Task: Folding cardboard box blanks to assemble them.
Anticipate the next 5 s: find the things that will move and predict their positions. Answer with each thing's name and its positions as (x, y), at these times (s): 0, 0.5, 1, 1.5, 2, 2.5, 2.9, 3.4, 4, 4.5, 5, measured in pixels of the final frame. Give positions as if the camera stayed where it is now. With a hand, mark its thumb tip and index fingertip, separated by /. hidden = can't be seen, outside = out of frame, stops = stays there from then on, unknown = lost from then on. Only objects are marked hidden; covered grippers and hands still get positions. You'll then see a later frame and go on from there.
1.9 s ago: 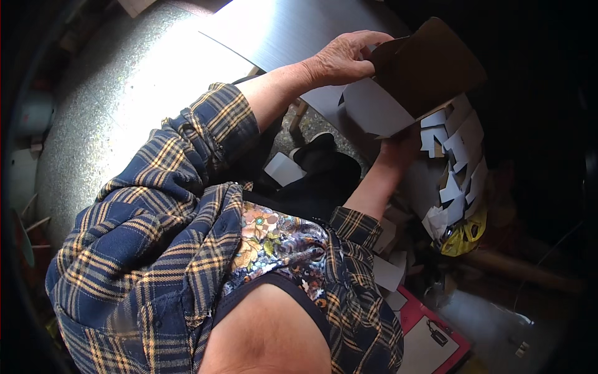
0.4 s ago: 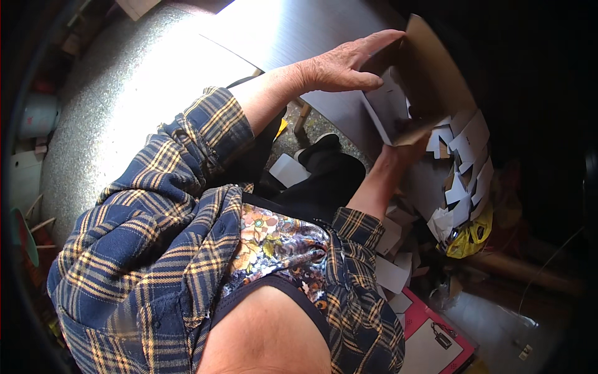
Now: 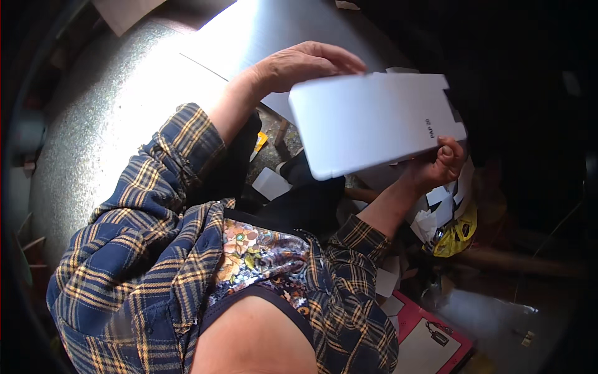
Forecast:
white cardboard box with brown interior: (378, 122) (372, 94) (366, 42) (367, 55) (369, 58) (363, 67) (347, 74) (324, 69) (340, 82) (375, 89) (376, 66)
left hand: (346, 66)/(364, 62) (361, 84)/(355, 51) (357, 64)/(343, 35) (299, 22)/(318, 35) (306, 19)/(322, 31) (305, 11)/(330, 28) (324, 46)/(329, 25) (281, 12)/(302, 22) (310, 21)/(323, 34) (332, 37)/(325, 26) (371, 83)/(374, 41)
right hand: (446, 148)/(445, 140) (392, 92)/(393, 94) (361, 58)/(362, 52) (399, 90)/(411, 78) (416, 105)/(423, 82) (411, 108)/(420, 94) (384, 113)/(385, 95) (351, 97)/(342, 85) (366, 95)/(364, 82) (412, 113)/(408, 100) (359, 79)/(359, 78)

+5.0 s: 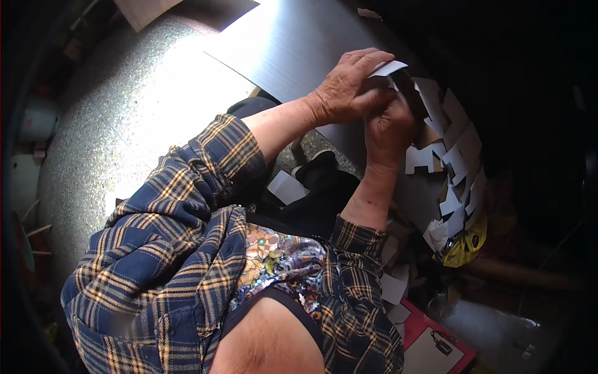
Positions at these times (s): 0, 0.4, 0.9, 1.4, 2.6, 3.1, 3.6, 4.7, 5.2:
white cardboard box with brown interior: (394, 79) (367, 82) (373, 89) (374, 88) (372, 110) (376, 104) (367, 99) stops
left hand: (389, 97)/(393, 55) (362, 68)/(375, 53) (356, 75)/(370, 54) (363, 83)/(382, 48) (372, 106)/(382, 78) (372, 106)/(382, 81) (372, 106)/(376, 72) (369, 112)/(373, 61) (364, 119)/(384, 56)
right hand: (377, 92)/(378, 90) (365, 98)/(365, 89) (390, 102)/(410, 74) (382, 90)/(409, 65) (391, 99)/(395, 79) (401, 85)/(410, 65) (394, 89)/(398, 82) (383, 89)/(384, 86) (368, 121)/(374, 66)

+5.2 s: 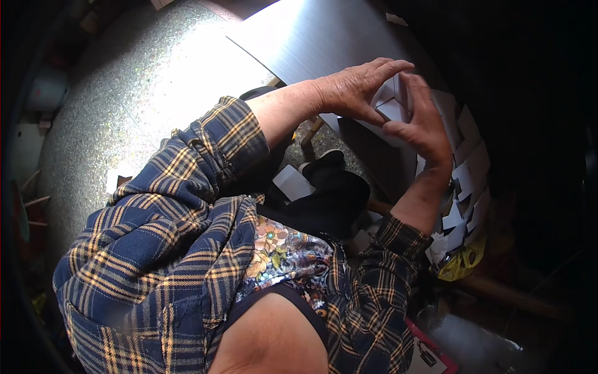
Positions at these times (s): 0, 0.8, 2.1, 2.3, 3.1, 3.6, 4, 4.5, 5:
white cardboard box with brown interior: (390, 103) (417, 112) (387, 73) (389, 74) (382, 70) (382, 68) (397, 89) (401, 108) (406, 112)
left hand: (386, 125)/(413, 66) (387, 84)/(382, 67) (390, 115)/(394, 98) (394, 132)/(403, 109) (381, 59)/(366, 36) (379, 60)/(364, 32) (393, 102)/(392, 44) (404, 103)/(393, 64) (407, 107)/(401, 66)
right hand: (389, 127)/(401, 74) (434, 136)/(432, 119) (371, 109)/(426, 105) (363, 102)/(417, 96) (397, 99)/(391, 87) (377, 102)/(376, 91) (388, 129)/(391, 118) (388, 140)/(390, 130) (386, 146)/(392, 139)

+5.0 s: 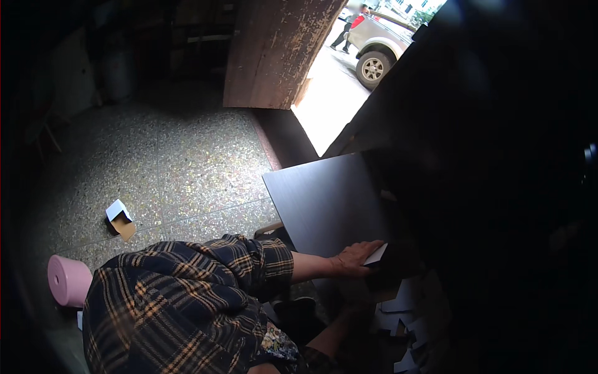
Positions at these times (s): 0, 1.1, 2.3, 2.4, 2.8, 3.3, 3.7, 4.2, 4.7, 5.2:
white cardboard box with brown interior: (378, 274) (380, 275) (376, 275) (375, 276) (363, 245) (367, 251) (360, 251) (384, 279) hidden hidden
left hand: (378, 271)/(382, 241) (371, 277)/(376, 252) (358, 285)/(368, 257) (359, 284)/(369, 255) (358, 251)/(355, 214) (353, 262)/(360, 216) (343, 256)/(355, 215) (389, 288)/(396, 261) (369, 318)/(391, 303) (373, 282)/(386, 264)
right hand: (357, 299)/(363, 294) (365, 297)/(371, 292) (359, 297)/(366, 295) (360, 298)/(366, 296) (354, 283)/(366, 277) (352, 285)/(363, 275) (349, 282)/(362, 274) (350, 273)/(358, 266) (368, 284)/(370, 278) (387, 303)/(404, 308)

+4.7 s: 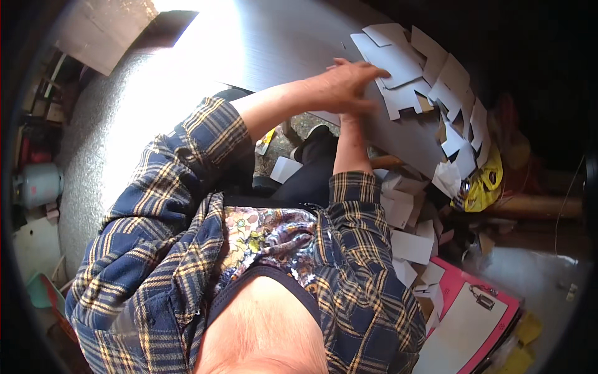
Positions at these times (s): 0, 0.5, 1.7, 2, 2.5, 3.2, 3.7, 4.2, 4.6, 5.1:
white cardboard box blank: (388, 58) (388, 58) (367, 20) (381, 36) (372, 46) (379, 35) (371, 33) (344, 29) (333, 34) (334, 36)
left hand: (374, 107)/(387, 74) (345, 62)/(343, 32) (345, 53)/(343, 23) (339, 49)/(334, 16) (327, 26)/(313, 22) (322, 10)/(338, 26) (305, 2)/(328, 22) outside/(305, 5) outside/(298, 5) outside/(307, 9)
right hand: (345, 69)/(342, 60) (388, 79)/(410, 75) (394, 44)/(394, 40) (414, 67)/(417, 63) (426, 97)/(429, 92) (414, 84)/(420, 79) (408, 68)/(440, 49) (372, 63)/(391, 34) (346, 64)/(354, 39) (349, 63)/(353, 36)

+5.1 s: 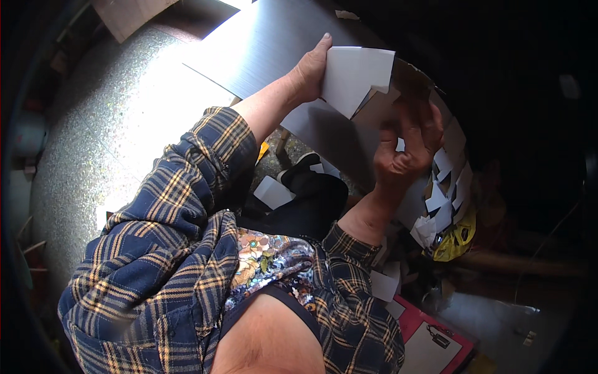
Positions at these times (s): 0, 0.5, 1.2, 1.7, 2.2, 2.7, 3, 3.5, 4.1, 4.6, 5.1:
white cardboard box blank: (372, 89) (374, 93) (371, 98) (373, 112) (370, 105) (367, 101) (365, 97) (367, 91) (370, 91) (370, 92) (364, 89)
left hand: (327, 33)/(353, 53) (329, 43)/(348, 61) (325, 45)/(343, 59) (340, 54)/(346, 72) (338, 59)/(340, 78) (337, 59)/(340, 76) (335, 76)/(334, 73) (331, 84)/(334, 73) (335, 83)/(335, 79) (335, 83)/(336, 78) (333, 90)/(335, 78)
right hand: (384, 121)/(395, 100) (404, 128)/(417, 99) (419, 143)/(407, 123) (408, 153)/(404, 135) (400, 130)/(400, 128) (394, 126)/(397, 112) (392, 121)/(394, 109) (398, 118)/(413, 96) (403, 115)/(406, 89) (386, 113)/(392, 88) (383, 107)/(427, 78)

